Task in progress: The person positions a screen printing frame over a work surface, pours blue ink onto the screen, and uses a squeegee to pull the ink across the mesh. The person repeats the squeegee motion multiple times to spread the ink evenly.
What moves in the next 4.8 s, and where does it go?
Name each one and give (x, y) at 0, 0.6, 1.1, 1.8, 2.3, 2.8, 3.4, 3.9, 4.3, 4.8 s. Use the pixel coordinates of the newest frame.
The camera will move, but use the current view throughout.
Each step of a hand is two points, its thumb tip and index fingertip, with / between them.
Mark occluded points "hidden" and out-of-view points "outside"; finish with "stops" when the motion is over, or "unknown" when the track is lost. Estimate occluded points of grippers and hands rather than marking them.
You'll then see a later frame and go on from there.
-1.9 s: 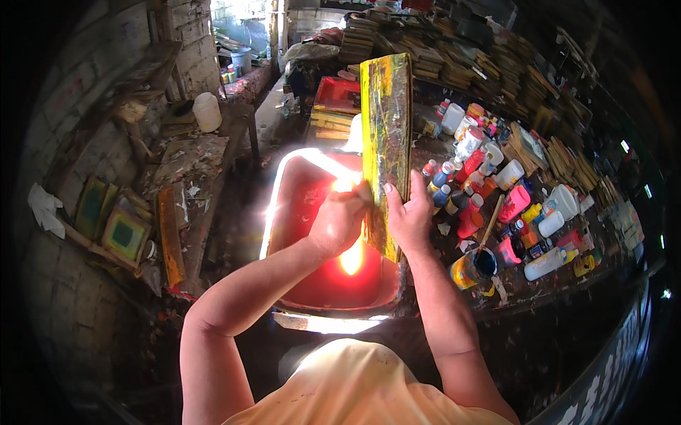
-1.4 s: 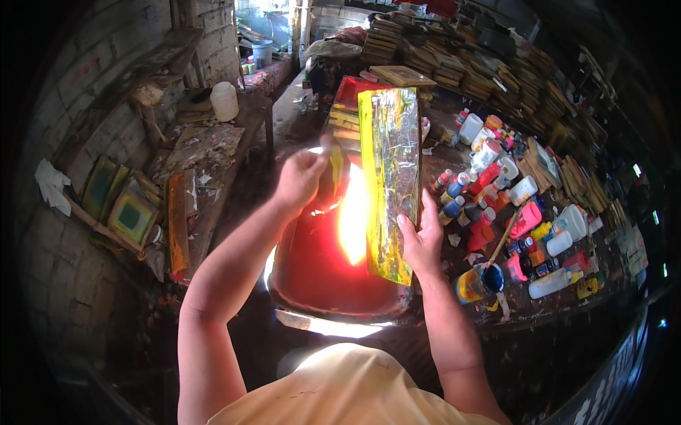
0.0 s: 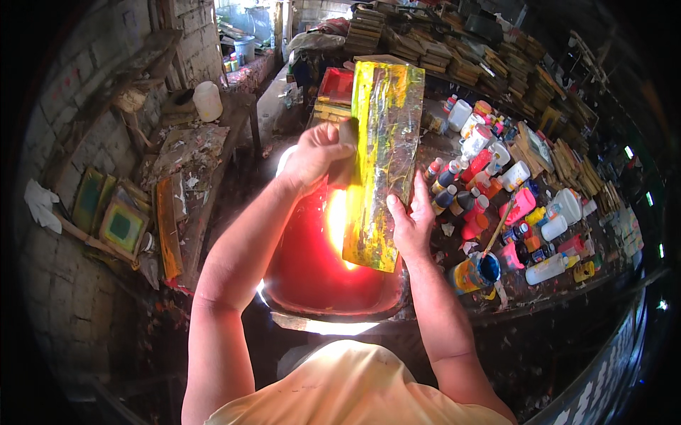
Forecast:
yellow-stained wooden squeegee: (383, 165) (418, 134) (384, 158) (377, 172) (377, 170) (376, 175) (377, 175) (387, 161) (379, 163) (380, 172)
small brown scrubbing pad: (345, 152) (337, 237) (328, 134) (334, 74) (325, 76) (336, 91) (336, 102) (347, 148) (338, 131) (346, 126)
left hand: (352, 148)/(334, 140) (349, 230)/(345, 218) (326, 119)/(317, 125) (334, 90)/(324, 86) (329, 86)/(322, 86) (329, 95)/(321, 89) (336, 114)/(324, 111) (348, 165)/(331, 158) (337, 136)/(326, 132) (345, 131)/(344, 117)
right hand: (390, 196)/(413, 166) (418, 161)/(446, 137) (391, 195)/(414, 164) (386, 208)/(407, 171) (390, 205)/(410, 170) (390, 211)/(409, 173) (382, 214)/(408, 179) (386, 201)/(416, 170) (385, 201)/(410, 167) (387, 211)/(412, 176)

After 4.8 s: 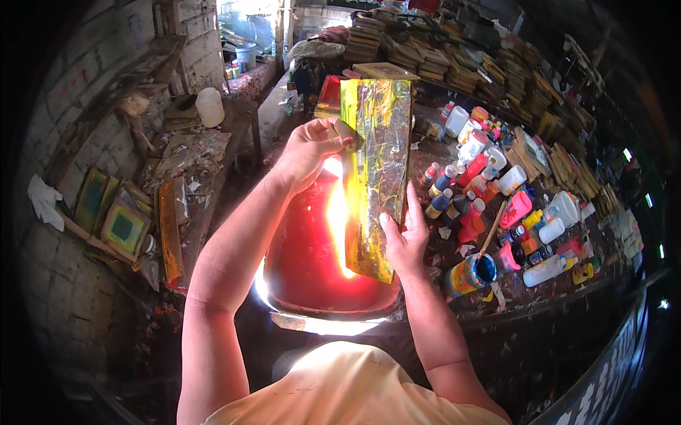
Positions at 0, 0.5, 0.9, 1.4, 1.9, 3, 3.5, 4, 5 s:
yellow-stained wooden squeegee: (377, 177) (369, 175) (384, 159) (451, 144) (430, 158) (589, 266) (581, 335) (566, 381) (602, 355)
small brown scrubbing pad: (345, 134) (334, 144) (341, 173) (361, 238) (352, 219) (304, 251) (304, 256) hidden hidden
blue ink cup: (470, 274) (470, 274) (470, 274) (470, 274) (470, 274) (470, 274) (470, 274) (470, 274) (515, 225)
wooden stirring stick: (494, 227) (494, 227) (494, 227) (494, 227) (494, 227) (494, 227) (494, 227) (494, 227) (519, 162)
left hand: (343, 139)/(342, 126) (335, 152)/(334, 136) (342, 184)/(338, 178) (351, 235)/(350, 230) (344, 209)/(350, 209) (295, 247)/(295, 238) (299, 220)/(300, 217) (419, 233)/(423, 225) (495, 226)/(479, 202)
right hand: (383, 215)/(407, 181) (378, 219)/(403, 186) (383, 204)/(416, 171) (445, 170)/(479, 156) (418, 199)/(454, 178) (567, 295)/(597, 290) (560, 362)/(578, 359) (553, 399)/(567, 398) (599, 361)/(603, 363)

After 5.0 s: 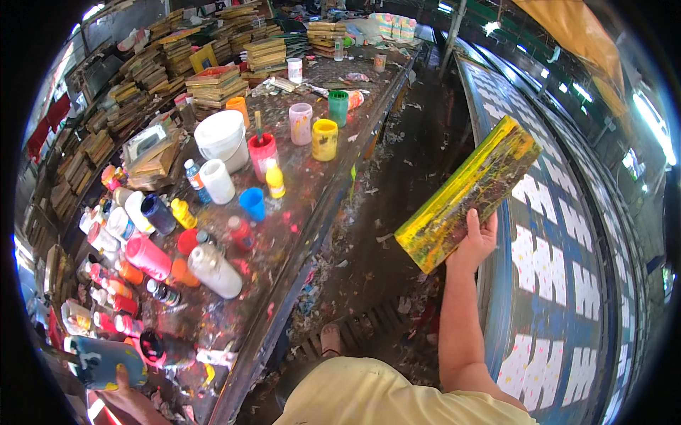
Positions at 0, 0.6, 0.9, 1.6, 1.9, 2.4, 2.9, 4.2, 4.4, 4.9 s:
yellow-stained wooden squeegee: (468, 194) (479, 145) (490, 121) (499, 101) (489, 90) (457, 63) (461, 62) (407, 37) stops
blue ink cup: (106, 363) (243, 150) (334, 97) (395, 60) (405, 55) (400, 51) (413, 43) (392, 49) stops
wooden stirring stick: hidden (188, 98) (303, 51) (385, 37) (398, 36) (394, 34) (410, 30) (391, 38) stops
stained green and white rag: hidden hidden hidden hidden hidden (403, 51) (403, 51) (407, 52) (399, 37) (402, 30)
left hand: (115, 365)/(100, 359) (230, 166)/(206, 164) (321, 112)/(296, 108) (391, 72)/(381, 64) (403, 66)/(393, 57) (397, 57)/(388, 53) (412, 50)/(405, 45) (401, 54)/(400, 51) (395, 38)/(392, 37) (397, 25)/(397, 27)
right hand: (472, 212)/(484, 198) (481, 150)/(489, 148) (489, 123)/(497, 122) (494, 103)/(501, 102) (484, 91)/(491, 91) (459, 64)/(461, 65) (461, 62)/(464, 62) (412, 39)/(410, 38) stops

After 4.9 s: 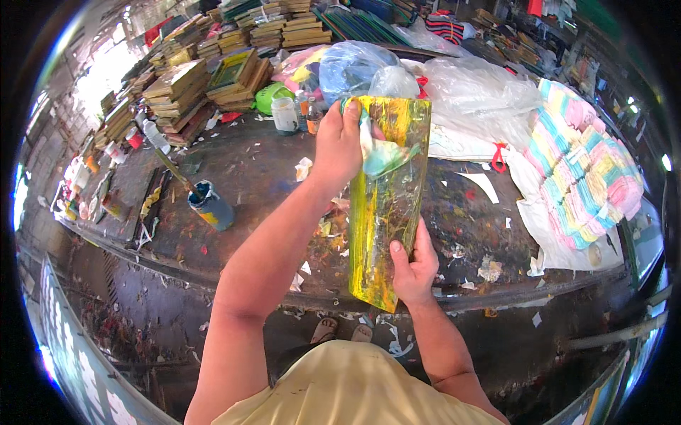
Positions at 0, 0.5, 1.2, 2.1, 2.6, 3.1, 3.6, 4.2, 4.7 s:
yellow-stained wooden squeegee: (387, 202) (410, 172) (399, 156) (335, 189) (344, 189) (333, 216) stops
blue ink cup: (211, 206) (211, 206) (211, 206) (211, 206) (211, 206) (211, 206) (211, 201) (465, 333) (527, 396)
wooden stirring stick: (176, 170) (176, 170) (176, 170) (176, 170) (176, 170) (176, 170) (177, 161) (547, 325) outside
stained green and white rag: (380, 152) (355, 270) (323, 233) (282, 134) (303, 211) (276, 206) stops
left hand: (351, 103)/(367, 117) (341, 238)/(345, 227) (316, 205)/(318, 195) (273, 103)/(283, 108) (289, 227)/(288, 223) (234, 237)/(213, 224) (225, 209)/(205, 187) (448, 346)/(466, 295) (507, 400)/(542, 375)
right hand: (393, 244)/(411, 212) (415, 196)/(439, 173) (383, 188)/(432, 171) (352, 223)/(357, 184) (354, 211)/(362, 178) (313, 211)/(306, 201) (178, 345)/(177, 309) (533, 394)/(588, 325) unknown

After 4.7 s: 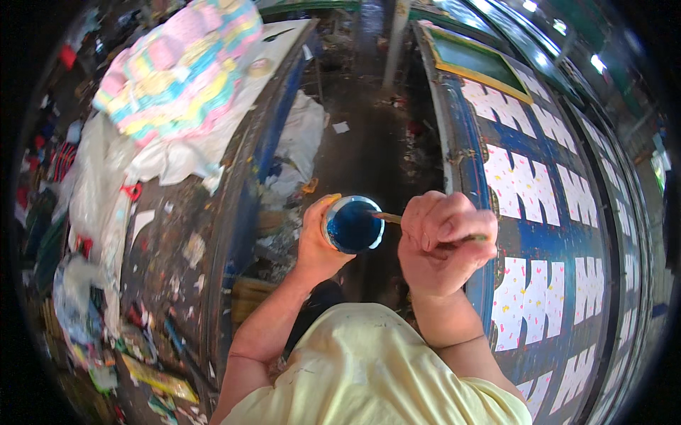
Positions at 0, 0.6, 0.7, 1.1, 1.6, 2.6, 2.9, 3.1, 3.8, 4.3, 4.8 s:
blue ink cup: (352, 224) (372, 101) (378, 88) (383, 52) (391, 29) (437, 23) (445, 25) (448, 27) (457, 35) (460, 40) (462, 45)
wooden stirring stick: (392, 219) (377, 9) (378, 3) hidden hidden outside (444, 4) (446, 2) (444, 17) (447, 26) (446, 31)
left hand: (358, 245)/(330, 197) (371, 124)/(363, 85) (376, 110)/(369, 76) (388, 72)/(380, 48) (391, 42)/(389, 26) (433, 31)/(444, 20) (441, 31)/(452, 24) (446, 31)/(456, 27) (454, 35)/(462, 36) (457, 40)/(465, 41) (460, 46)/(465, 48)
right hand: (487, 259)/(435, 236) (432, 45)/(402, 54) (432, 37)/(405, 48) (425, 12)/(411, 22) outside/(402, 6) outside (446, 3)/(442, 7) (447, 11)/(447, 16) (433, 44)/(441, 37) (437, 55)/(447, 48) (434, 61)/(444, 54)

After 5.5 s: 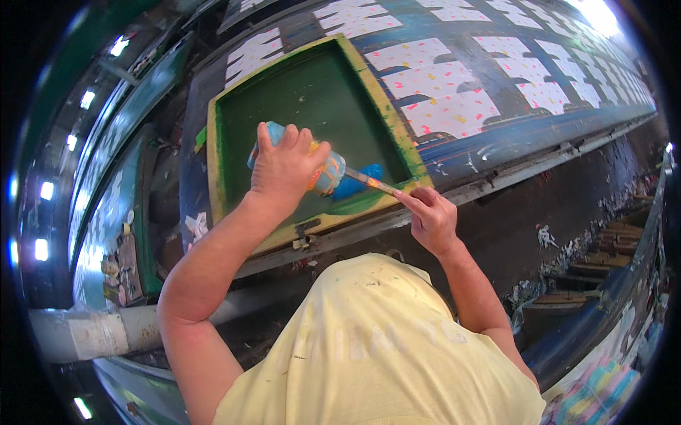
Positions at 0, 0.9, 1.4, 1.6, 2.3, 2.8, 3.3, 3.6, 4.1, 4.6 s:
blue ink cup: (302, 159) (205, 217) (235, 206) (253, 195) (320, 165) (296, 169) (261, 181) (241, 198) (236, 203) (239, 197)
wooden stirring stick: (379, 185) (250, 214) (297, 203) (325, 194) (386, 176) (365, 168) (339, 177) (346, 179) (328, 177) (291, 194)
left hand: (296, 172)/(322, 145) (200, 229)/(208, 199) (228, 221)/(243, 187) (245, 213)/(262, 177) (305, 182)/(332, 148) (278, 185)/(304, 148) (260, 195)/(263, 159) (239, 212)/(244, 181) (232, 219)/(234, 186) (237, 210)/(229, 179)
right hand: (415, 209)/(396, 191) (284, 221)/(256, 215) (340, 208)/(314, 201) (372, 202)/(347, 194) (428, 190)/(409, 180) (405, 183)/(385, 169) (364, 180)/(349, 170) (378, 175)/(360, 168) (381, 164)/(357, 163) (321, 194)/(299, 188)

